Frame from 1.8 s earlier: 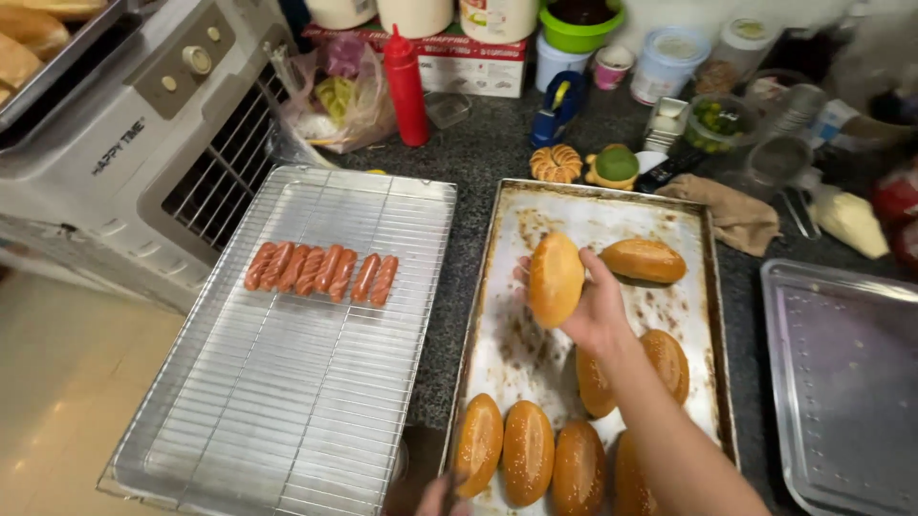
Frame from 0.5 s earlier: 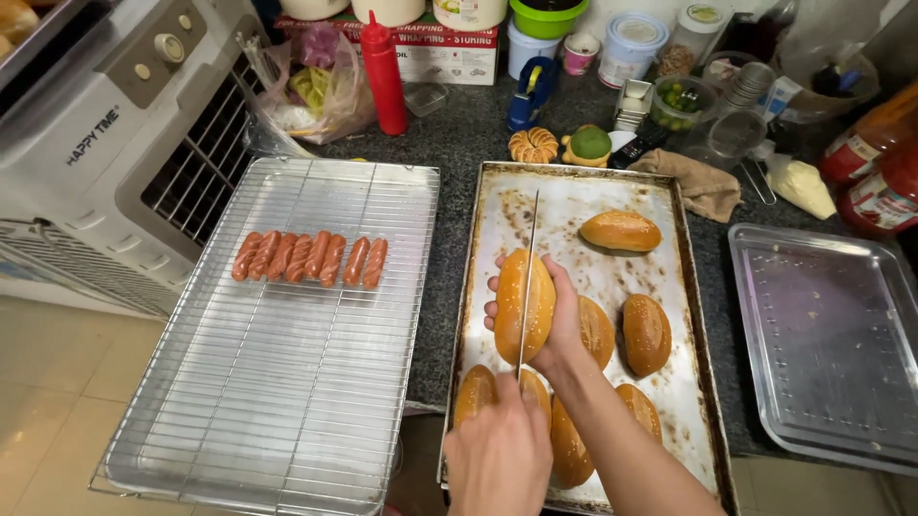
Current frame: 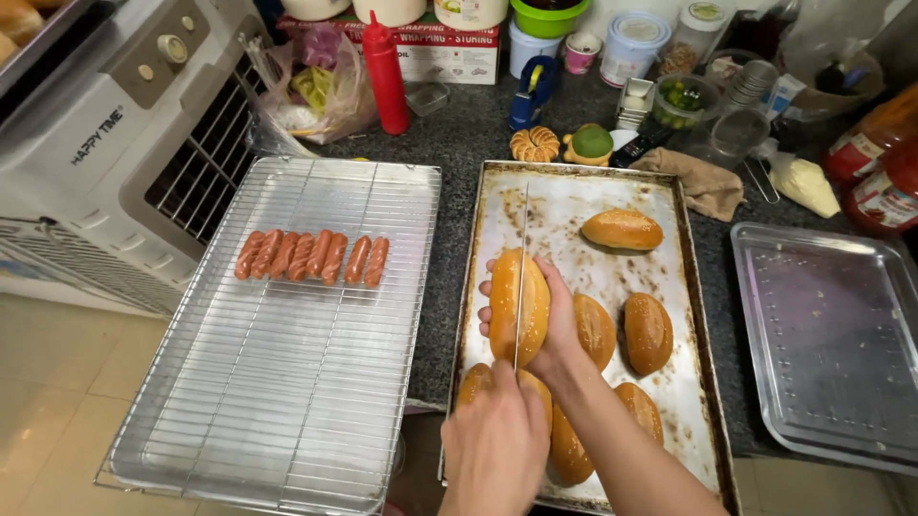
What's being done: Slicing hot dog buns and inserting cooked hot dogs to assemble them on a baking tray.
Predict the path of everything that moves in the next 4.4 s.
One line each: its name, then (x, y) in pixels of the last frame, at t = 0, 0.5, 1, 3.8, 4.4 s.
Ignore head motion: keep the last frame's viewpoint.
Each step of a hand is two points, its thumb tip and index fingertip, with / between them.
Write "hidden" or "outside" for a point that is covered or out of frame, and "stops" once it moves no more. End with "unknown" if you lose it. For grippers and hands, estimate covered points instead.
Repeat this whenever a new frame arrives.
long serrated knife: (521, 287) (530, 316) (536, 297) (493, 457) (531, 285)
golden sesame bun: (519, 307) (532, 296) (536, 297) (530, 323) (530, 323)
golden sesame bun: (622, 229) (622, 229) (622, 229) (615, 232) (525, 306)
left hand: (529, 389)/(509, 382) (531, 413)/(513, 409) (534, 407)/(519, 401) (516, 453)/(514, 425) (536, 389)/(516, 378)
right hand: (537, 255)/(494, 266) (547, 247)/(507, 254) (550, 246)/(510, 252) (642, 191)/(594, 199) (549, 254)/(496, 263)

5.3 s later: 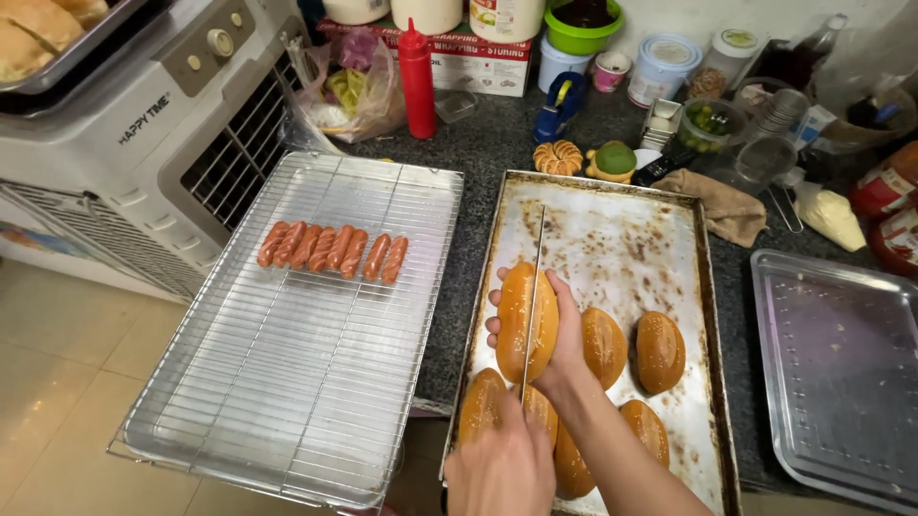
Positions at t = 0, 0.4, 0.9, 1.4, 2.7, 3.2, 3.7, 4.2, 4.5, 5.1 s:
long serrated knife: (532, 315) (534, 334) (530, 326) (532, 351) (387, 399) (396, 402) stops
golden sesame bun: (526, 321) (535, 314) (529, 323) (535, 315) (573, 360) (517, 375) (513, 377) (513, 364) (538, 364) (570, 352)
cooked sausage: (393, 259) (393, 259) (393, 259) (393, 259) (393, 259) (393, 259) (393, 259) (393, 259) (400, 259) (447, 277)
left hand: (533, 419)/(513, 417) (535, 435)/(514, 432) (534, 423)/(507, 410) (534, 453)/(513, 450) (358, 459)/(348, 441) (418, 426)/(405, 396) (514, 386)/(491, 330) (459, 331)/(439, 304) (401, 266)/(388, 279) (441, 289)/(447, 296)
right hand: (546, 270)/(500, 275) (552, 263)/(507, 268) (547, 269)/(502, 277) (547, 264)/(508, 270) (598, 334)/(585, 328) (526, 364)/(522, 346) (528, 371)/(533, 340) (521, 360)/(546, 330) (547, 356)/(565, 336) (576, 336)/(598, 325)

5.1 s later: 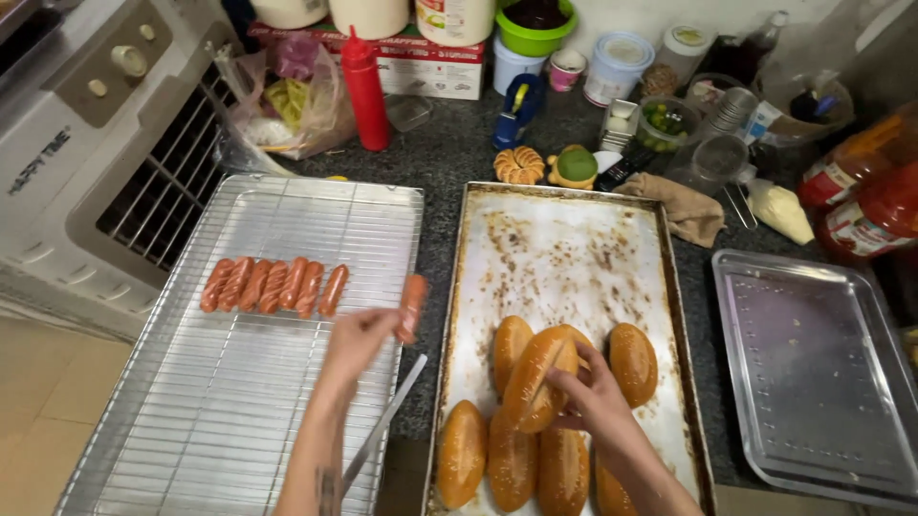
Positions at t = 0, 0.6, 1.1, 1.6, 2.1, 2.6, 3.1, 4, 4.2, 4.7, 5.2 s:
golden sesame bun: (542, 378) (596, 363) (642, 344) (645, 276) (637, 274) stops
dark golden sesame bun: (633, 364) (633, 364) (633, 364) (633, 364) (633, 364) (627, 360) (624, 363) (631, 354) (630, 349) (648, 344) (654, 353)
cooked sausage: (410, 307) (605, 364) (662, 330) (648, 268) stops
cooked sausage: (333, 290) (333, 290) (333, 290) (333, 290) (333, 290) (333, 290) (332, 284) (643, 351) (647, 344) (655, 337) (656, 350)
left hand: (405, 318)/(412, 324) (593, 380)/(590, 372) (637, 353)/(628, 332) (619, 255)/(605, 265) (528, 274)/(524, 268) (335, 293)/(316, 301) (334, 296)/(309, 302) (630, 371)/(625, 370) (637, 363)/(622, 370) (624, 355)/(617, 335) (634, 343)/(619, 338)
right hand: (547, 363)/(567, 343) (605, 363)/(600, 326) (642, 346)/(639, 320) (656, 253)/(651, 262) (646, 315)/(652, 310) (623, 336)/(635, 333) (619, 347)/(631, 336) (636, 363)/(618, 330) (634, 360)/(622, 331) (642, 351)/(637, 322) (662, 350)/(653, 336)

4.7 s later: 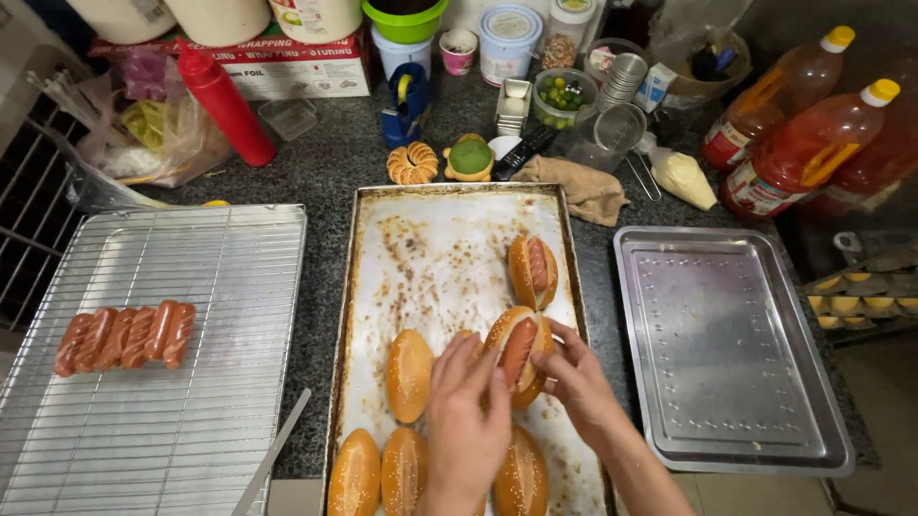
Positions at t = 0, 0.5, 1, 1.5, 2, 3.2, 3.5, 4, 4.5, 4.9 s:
dark golden sesame bun: (518, 357) (547, 355) stops
golden sesame bun: (463, 351) (463, 351) (463, 351) (459, 376) (459, 377) (469, 359) (474, 302) (485, 280) (476, 273) (476, 273)
cooked sausage: (516, 353) (552, 350) stops
cooked sausage: (178, 334) (178, 334) (178, 334) (191, 318) (298, 341) (466, 356) (474, 295) (490, 272) (477, 266) (477, 266)
cooked sausage: (159, 330) (159, 330) (159, 330) (159, 330) (159, 330) (159, 330) (159, 330) (159, 330) (170, 315) (196, 322)
left hand: (501, 368)/(500, 345) (531, 344)/(524, 337) (367, 334)/(369, 332) (199, 339)/(180, 343) (312, 349)/(314, 354) (449, 364)/(440, 346) (451, 290)/(453, 288) (455, 280)/(446, 274) (186, 331)/(155, 327) (215, 312)/(222, 357)
right hand: (533, 355)/(534, 321) (568, 344)/(564, 328) (531, 337)/(532, 321) (477, 340)/(498, 333) (460, 364)/(483, 341) (483, 351)/(496, 323) (486, 290)/(500, 276) (492, 262)/(501, 248) (424, 336)/(444, 330) (396, 356)/(426, 333)

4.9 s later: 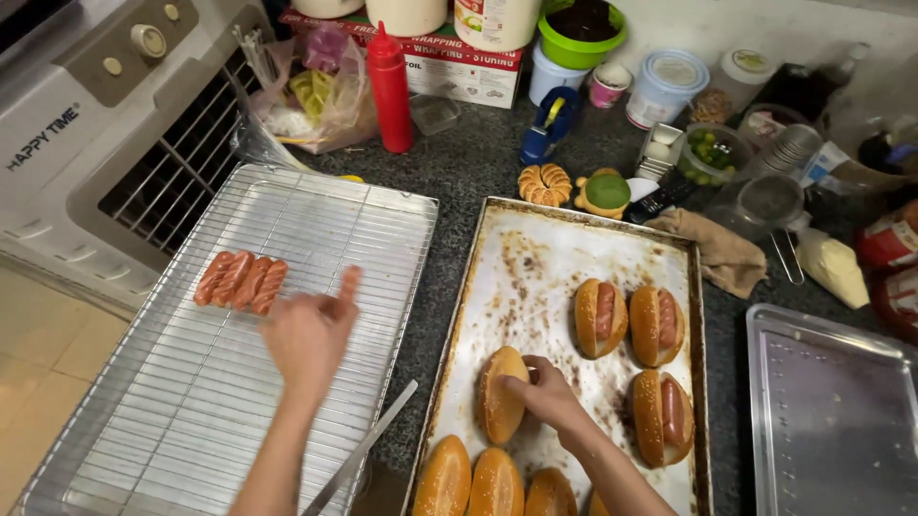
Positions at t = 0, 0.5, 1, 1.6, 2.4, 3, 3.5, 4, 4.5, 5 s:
golden sesame bun: (502, 394) (513, 394) (536, 397) (545, 373) (546, 307) stops
golden sesame bun: (600, 505) (600, 505) (600, 505) (600, 505) (600, 505) (600, 505) (600, 505) outside (605, 465) (594, 459)
cooked sausage: (346, 294) (507, 384) (530, 387) (543, 362) (548, 298) stops
scored cooked sausage: (268, 287) (268, 287) (268, 287) (268, 287) (268, 287) (268, 287) (284, 299) (426, 376) (620, 495) (613, 468)
left hand: (352, 286)/(343, 330) (497, 392)/(502, 389) (533, 406)/(520, 397) (515, 365)/(510, 351) (471, 313)/(469, 305) (284, 294)/(261, 277) (291, 307)/(274, 326) (418, 401)/(420, 392) (596, 504)/(591, 502) (599, 484)/(584, 464)
right hand: (501, 376)/(525, 359) (516, 385)/(519, 360) (540, 393)/(539, 361) (553, 364)/(562, 346) (564, 318)/(582, 333) (499, 432)/(520, 432) (576, 447)/(587, 440) outside/(621, 507) (607, 469)/(602, 436) (603, 472)/(596, 423)

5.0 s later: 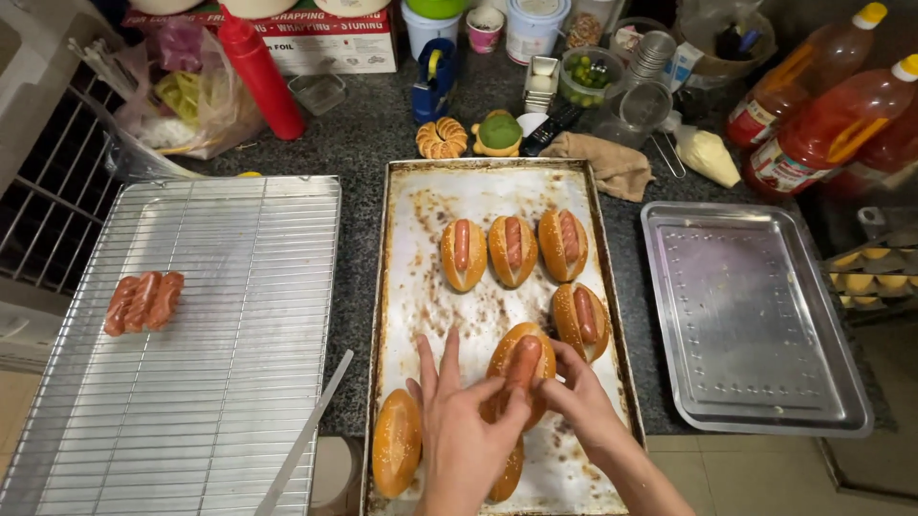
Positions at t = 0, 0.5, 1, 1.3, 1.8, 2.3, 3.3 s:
golden sesame bun: (521, 374) (521, 361) (525, 327) stops
scored cooked sausage: (522, 373) (522, 356) (527, 321) stops
cooked sausage: (165, 300) (165, 300) (165, 300) (165, 300) (165, 297) (171, 287) (435, 391)
left hand: (526, 393)/(516, 382) (506, 370)/(501, 358) (509, 315)/(500, 321) (490, 327)/(478, 321) (179, 320)/(158, 317) (180, 309)/(162, 301) (436, 402)/(428, 391)
right hand: (536, 384)/(528, 345) (533, 362)/(536, 333) (533, 328)/(542, 303) (539, 324)/(544, 299) (513, 412)/(519, 399) (500, 425)/(516, 401) (460, 378)/(459, 373)

